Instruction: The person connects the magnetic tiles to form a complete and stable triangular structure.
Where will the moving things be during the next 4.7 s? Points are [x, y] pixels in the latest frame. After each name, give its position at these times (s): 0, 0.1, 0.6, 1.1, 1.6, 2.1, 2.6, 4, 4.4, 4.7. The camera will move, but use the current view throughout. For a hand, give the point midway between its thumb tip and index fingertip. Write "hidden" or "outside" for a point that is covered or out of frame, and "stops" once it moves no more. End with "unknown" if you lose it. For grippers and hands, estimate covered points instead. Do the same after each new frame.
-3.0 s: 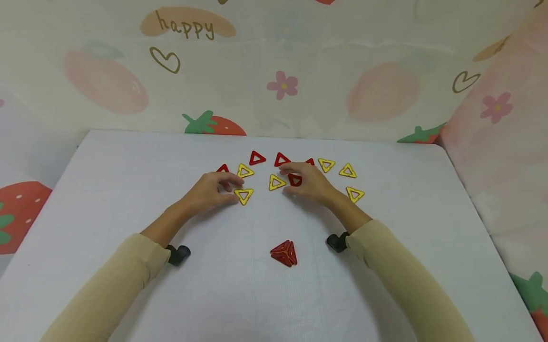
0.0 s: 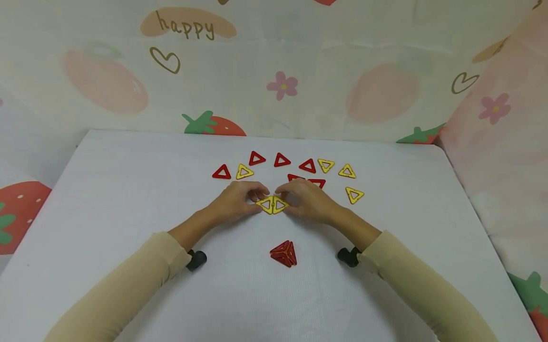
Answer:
red triangular magnetic tile: [317, 184] [317, 184] [317, 184] [317, 184] [317, 184] [317, 184] [317, 184] [315, 185] [314, 190] [310, 193]
right hand: [276, 200] [276, 200] [276, 202] [277, 203] [277, 203] [277, 202] [280, 201] [313, 184] [309, 189] [306, 190]

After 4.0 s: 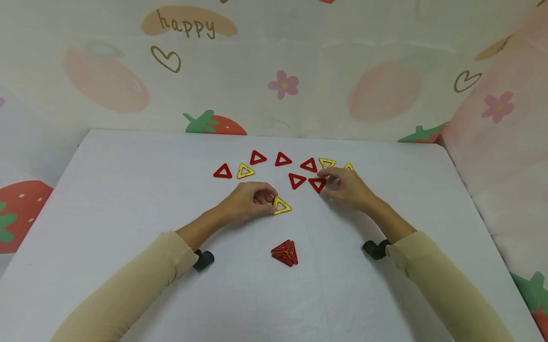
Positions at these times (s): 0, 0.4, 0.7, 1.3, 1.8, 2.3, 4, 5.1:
red triangular magnetic tile: [317, 184] [315, 189] [311, 193] [302, 197] [296, 199] [291, 201] [290, 202] [285, 201]
right hand: [314, 183] [310, 188] [307, 189] [298, 193] [291, 195] [289, 195] [286, 196] [280, 203]

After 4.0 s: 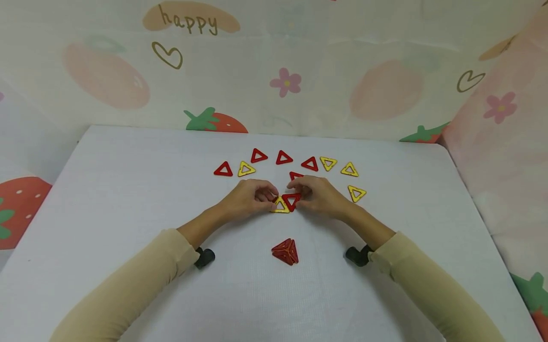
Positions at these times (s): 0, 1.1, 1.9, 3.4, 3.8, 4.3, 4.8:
red triangular magnetic tile: [291, 200] [286, 200] [283, 201] [280, 208] [280, 209] [277, 208] [276, 206]
right hand: [287, 195] [281, 201] [280, 203] [283, 202] [284, 197] [291, 179] [290, 180]

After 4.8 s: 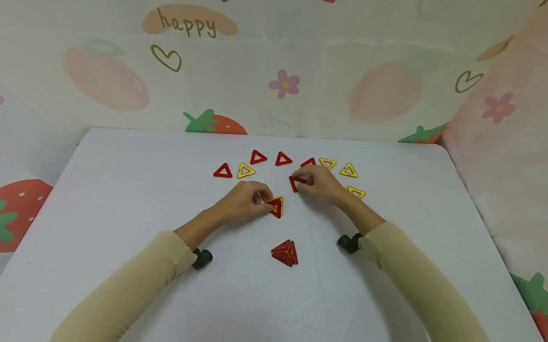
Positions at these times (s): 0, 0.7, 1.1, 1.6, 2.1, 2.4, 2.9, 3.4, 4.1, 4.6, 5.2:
red triangular magnetic tile: [296, 182] [296, 193] [295, 200] [293, 204] [290, 205] [290, 205] [289, 204] [289, 204] [288, 204] [287, 203] [284, 200]
right hand: [289, 181] [290, 191] [289, 198] [286, 201] [285, 203] [288, 203] [289, 203] [289, 203] [288, 202] [283, 200] [277, 199]

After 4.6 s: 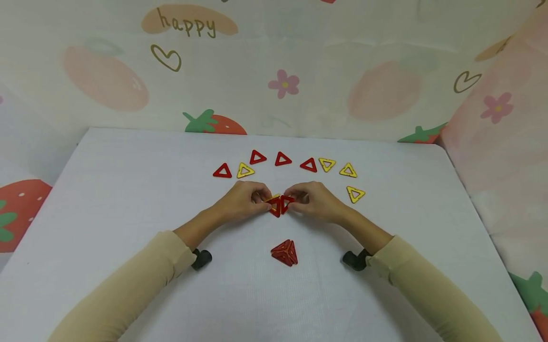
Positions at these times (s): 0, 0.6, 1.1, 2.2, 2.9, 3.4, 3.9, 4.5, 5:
yellow triangular magnetic tile: [273, 199] [273, 198] [273, 198] [277, 204] [281, 214] [283, 219] stops
yellow triangular magnetic tile: hidden hidden hidden [283, 210] [288, 220] [290, 225] stops
red triangular magnetic tile: [275, 206] [275, 206] [275, 206] [277, 212] [282, 222] [283, 226] stops
left hand: [268, 202] [268, 201] [268, 202] [271, 206] [274, 215] [276, 219] [276, 220] [276, 220] [269, 211]
right hand: [282, 199] [277, 199] [276, 199] [279, 206] [284, 215] [286, 220] unknown

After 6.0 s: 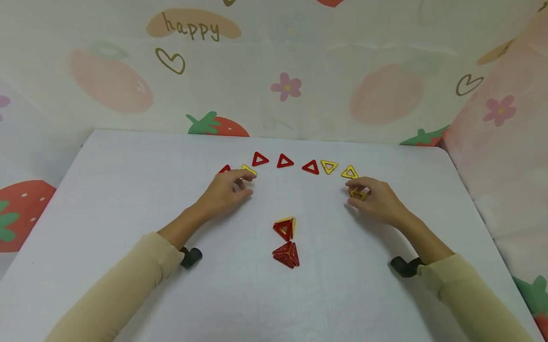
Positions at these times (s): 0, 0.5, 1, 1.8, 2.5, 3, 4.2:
yellow triangular magnetic tile: [247, 171] [247, 171] [247, 173] [251, 178] [260, 187] [268, 191] [278, 197]
yellow triangular magnetic tile: [358, 195] [358, 195] [357, 197] [349, 198] [334, 197] [320, 197] [299, 198]
left hand: [253, 184] [241, 170] [242, 171] [250, 174] [258, 182] [266, 185] [276, 190]
right hand: [339, 193] [351, 193] [351, 195] [342, 195] [328, 195] [314, 193] [293, 194]

